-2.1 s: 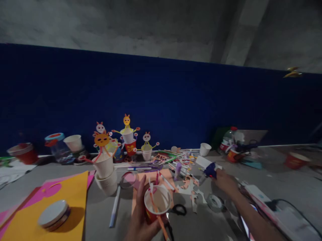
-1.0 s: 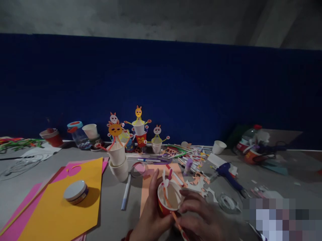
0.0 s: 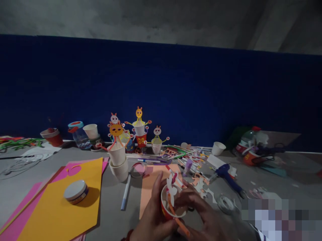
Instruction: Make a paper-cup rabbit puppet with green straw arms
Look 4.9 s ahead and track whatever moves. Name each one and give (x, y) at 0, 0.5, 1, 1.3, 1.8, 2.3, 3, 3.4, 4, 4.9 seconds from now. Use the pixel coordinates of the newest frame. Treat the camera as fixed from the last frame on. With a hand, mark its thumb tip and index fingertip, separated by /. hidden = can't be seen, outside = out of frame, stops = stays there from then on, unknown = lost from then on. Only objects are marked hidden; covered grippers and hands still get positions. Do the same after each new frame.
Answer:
red paper-cup rabbit puppet: (172, 203) (172, 203) (172, 203) (172, 202) (171, 201) (171, 200) (169, 200) (167, 196) (162, 192) (165, 185)
left hand: (180, 219)/(162, 173) (178, 222)/(161, 174) (178, 224)/(161, 175) (178, 223)/(161, 175) (178, 222)/(159, 172) (177, 218)/(157, 169) (176, 218)/(157, 170) (175, 208)/(158, 169) (168, 198)/(151, 168) (170, 194)/(152, 163)
right hand: (176, 219)/(175, 208) (179, 219)/(180, 207) (180, 223)/(181, 206) (180, 222)/(182, 207) (178, 219)/(181, 204) (175, 218)/(181, 204) (173, 216)/(179, 204) (172, 205)/(176, 196) (166, 198)/(171, 189) unknown

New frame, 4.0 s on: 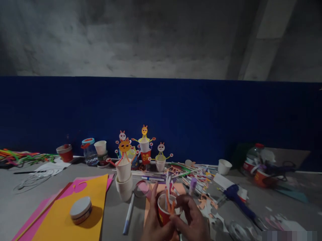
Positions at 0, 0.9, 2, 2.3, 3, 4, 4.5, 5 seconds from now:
red paper-cup rabbit puppet: (167, 210) (170, 202) (171, 208) (171, 206) stops
left hand: (173, 216)/(156, 184) (176, 212)/(158, 179) (174, 230)/(156, 184) (173, 227)/(158, 182) (176, 228)/(161, 182) (175, 223)/(160, 180) (174, 227)/(158, 180) (172, 222)/(159, 179)

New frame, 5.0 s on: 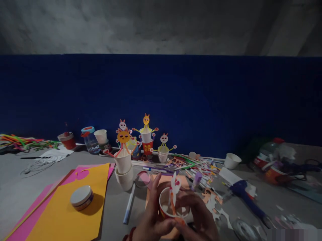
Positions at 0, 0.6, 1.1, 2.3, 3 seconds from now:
left hand: (174, 226)/(160, 174) (173, 227)/(159, 176) (172, 230)/(160, 176) (173, 236)/(162, 177) (171, 231)/(163, 178)

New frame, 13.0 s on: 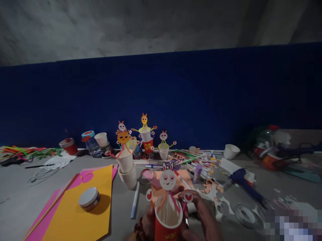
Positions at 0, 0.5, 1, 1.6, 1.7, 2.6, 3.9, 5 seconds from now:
red paper-cup rabbit puppet: (168, 218) (167, 220) (169, 223) (174, 219) (175, 218) (182, 224) (178, 223) (176, 211)
right hand: (183, 226)/(182, 198) (186, 218)/(181, 213) (187, 231)/(184, 230) (189, 224)/(196, 225) (190, 223)/(195, 224) (202, 226)/(198, 224) (196, 228)/(193, 225) (191, 212)/(190, 208)

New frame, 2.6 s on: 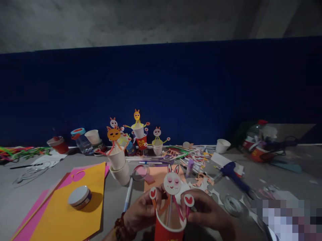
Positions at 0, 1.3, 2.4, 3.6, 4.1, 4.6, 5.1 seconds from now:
red paper-cup rabbit puppet: (171, 219) (167, 218) (166, 206) (164, 197) (164, 197) (164, 193) (174, 181)
left hand: (158, 212)/(159, 209) (153, 212)/(158, 206) (156, 195)/(160, 185) (161, 212)/(165, 187) (163, 217)/(162, 179) (144, 190)/(151, 170) unknown
right hand: (189, 220)/(187, 217) (184, 222)/(183, 219) (180, 207)/(180, 203) (177, 204)/(175, 176) (166, 210)/(168, 180) (168, 201)/(169, 177) (183, 182)/(183, 167)

